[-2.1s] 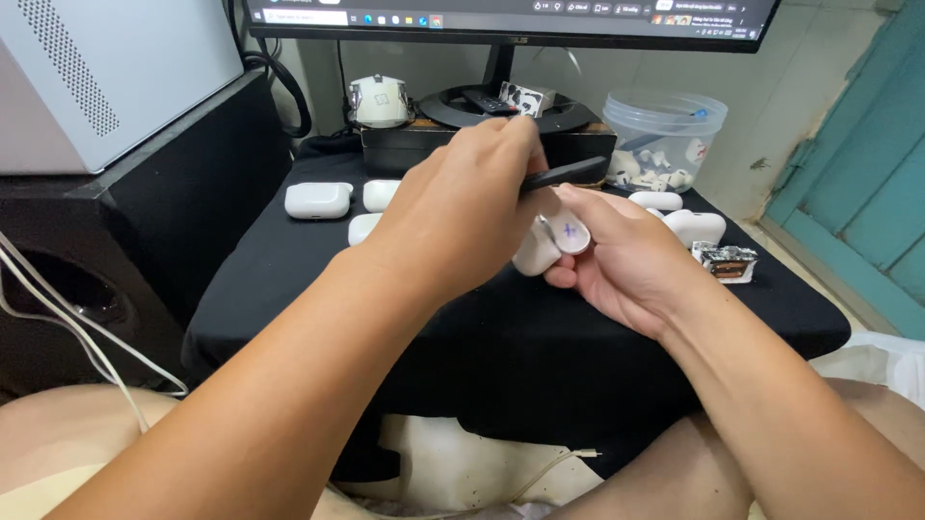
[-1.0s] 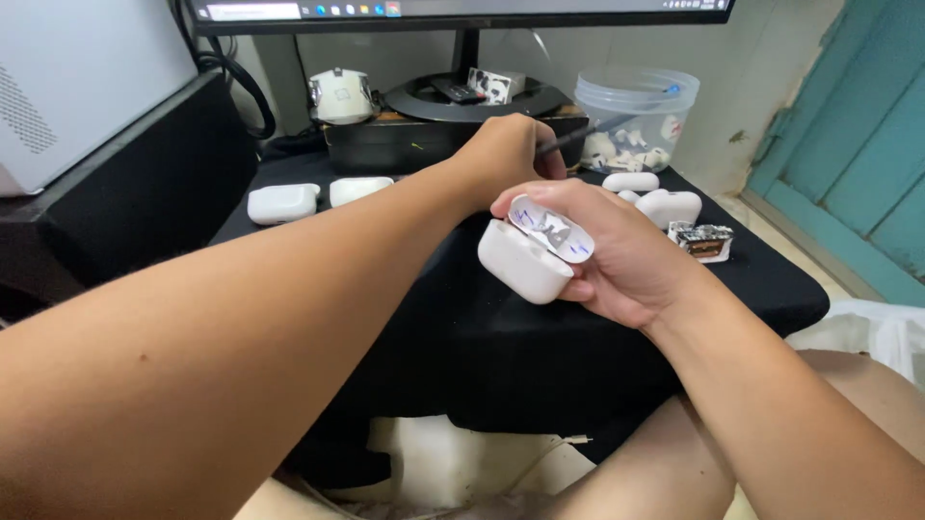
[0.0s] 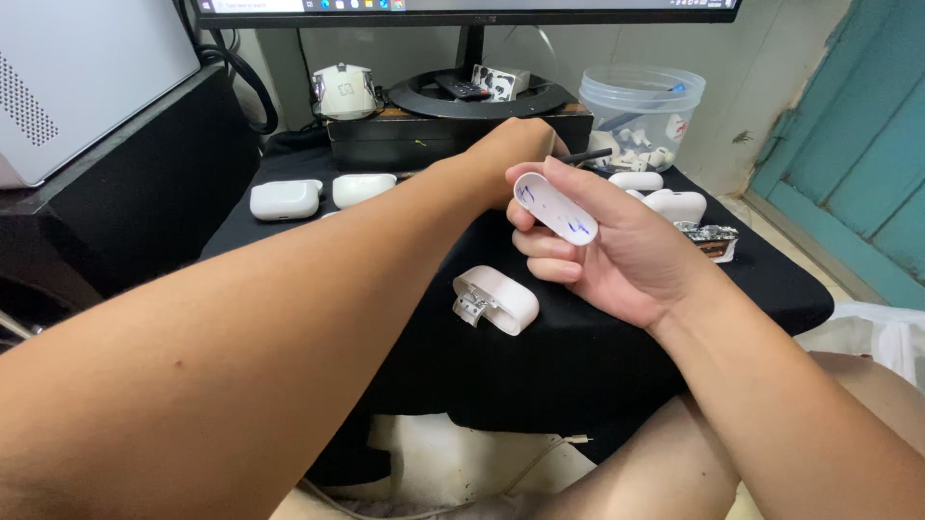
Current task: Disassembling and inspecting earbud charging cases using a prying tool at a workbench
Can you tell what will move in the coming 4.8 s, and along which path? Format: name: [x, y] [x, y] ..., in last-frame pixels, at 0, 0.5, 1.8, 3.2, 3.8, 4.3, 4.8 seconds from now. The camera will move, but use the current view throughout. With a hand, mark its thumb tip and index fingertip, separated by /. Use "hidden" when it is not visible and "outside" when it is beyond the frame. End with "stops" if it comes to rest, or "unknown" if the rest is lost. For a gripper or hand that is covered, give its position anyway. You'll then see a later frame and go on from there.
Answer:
black iFixit prying tool: [582, 156] [427, 185] [402, 214] [407, 198] [350, 148] [328, 137] [351, 157]
white case lid with blue marks: [555, 208] [537, 191] [559, 191] [545, 191] hidden hidden hidden
white charging case outer shell: [499, 298] [499, 298] [499, 298] [479, 222] [511, 213] stops
charging case inner tray with electronics: [490, 302] [490, 302] [490, 302] [463, 223] [502, 213] stops
small metal hinge: [471, 305] [471, 305] [471, 305] [441, 222] [476, 206] stops
left hand: [535, 171]/[540, 182] [424, 215]/[428, 201] [394, 240]/[403, 244] [426, 201]/[413, 245] [368, 105]/[411, 139] [428, 110]/[363, 180] [395, 107]/[417, 138]
right hand: [543, 164]/[509, 178] [540, 168]/[504, 152] [563, 192]/[559, 187] [472, 196]/[443, 221] [515, 167]/[491, 207] [518, 163]/[497, 208] [517, 154]/[494, 202]

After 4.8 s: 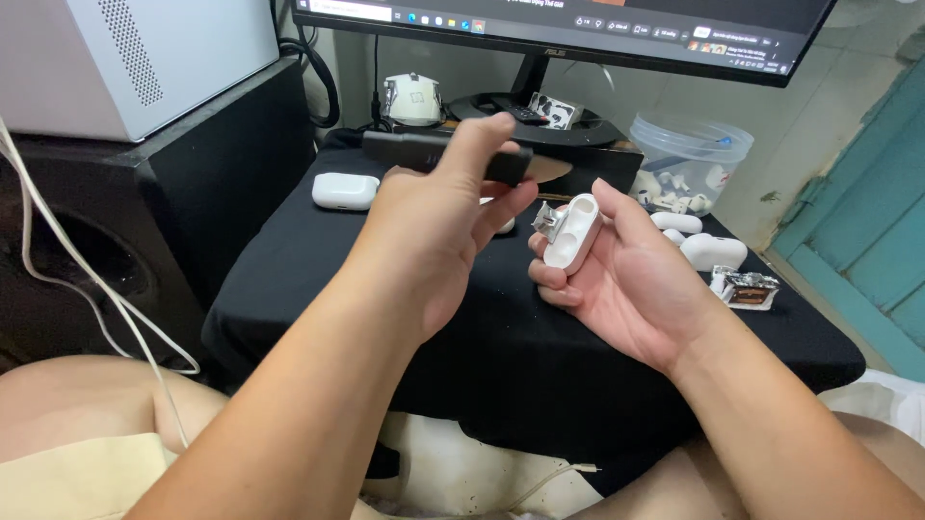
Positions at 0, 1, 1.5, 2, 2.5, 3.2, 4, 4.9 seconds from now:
black iFixit prying tool: [451, 157] [495, 177] [512, 191] [534, 212] [492, 191] [515, 170] [506, 167] [493, 149]
white charging case outer shell: [577, 235] [578, 236] [585, 238] [590, 243] [605, 244] [617, 240] [615, 246] [575, 255]
charging case inner tray with electronics: [572, 234] [574, 234] [580, 236] [587, 242] [602, 244] [615, 240] [612, 246] [573, 255]
small metal hinge: [548, 220] [554, 223] [562, 227] [571, 230] [580, 234] [600, 225] [602, 232] [568, 266]
left hand: [505, 119]/[511, 149] [561, 174]/[555, 166] [568, 188]/[565, 185] [574, 206]/[572, 200] [550, 175]/[540, 170] [575, 160]/[563, 157] [559, 157]/[548, 152] [555, 178]/[553, 165]
right hand: [590, 178]/[562, 220] [590, 185]/[555, 208] [588, 195]/[528, 210] [589, 196]/[572, 233] [600, 191]/[571, 243] [601, 203]/[588, 235] [596, 198]/[596, 243] [550, 214]/[523, 239]

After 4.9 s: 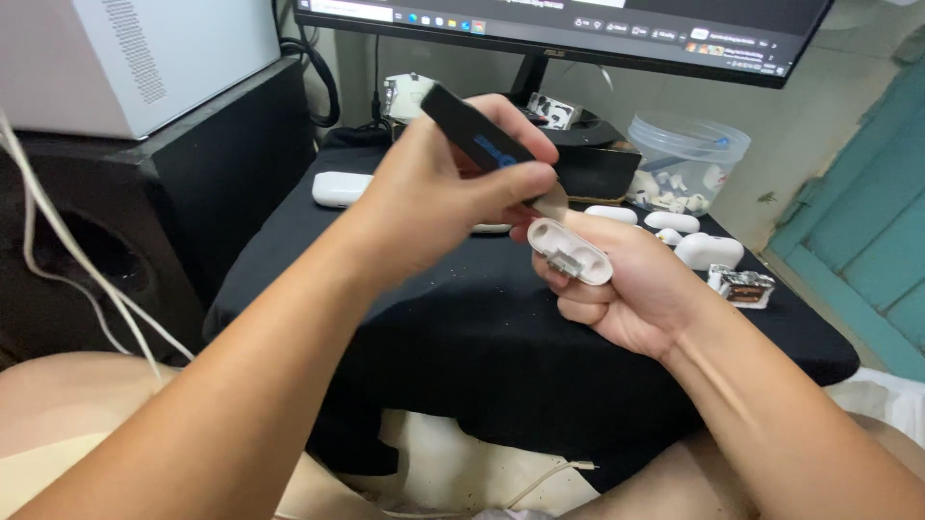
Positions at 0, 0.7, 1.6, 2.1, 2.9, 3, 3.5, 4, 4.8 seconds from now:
black iFixit prying tool: [488, 146] [477, 134] [485, 168] [530, 167] [531, 176] [520, 175] [419, 213] [421, 229] [513, 254]
white charging case outer shell: [571, 251] [575, 247] [591, 241] [582, 240] [580, 233] [582, 233] [568, 237] [628, 243] [635, 250]
charging case inner tray with electronics: [569, 251] [573, 247] [591, 240] [581, 240] [570, 234] [562, 230] [446, 259] [437, 269] [435, 271]
small metal hinge: [564, 263] [576, 254] [595, 258] [558, 250] [509, 278] stops
left hand: [551, 174]/[548, 162] [546, 181]/[543, 159] [540, 174]/[537, 170] [559, 202]/[539, 229] [543, 212]/[537, 216] [532, 210]/[532, 210] [421, 236]/[415, 241] [388, 269]/[402, 250] [507, 295]/[503, 243]
right hand: [546, 211]/[519, 236] [550, 222]/[518, 241] [603, 175]/[589, 227] [565, 213]/[548, 207] [569, 204]/[569, 207] [573, 207]/[570, 201] [564, 209]/[565, 198] [613, 260]/[603, 233] [639, 255]/[638, 201]

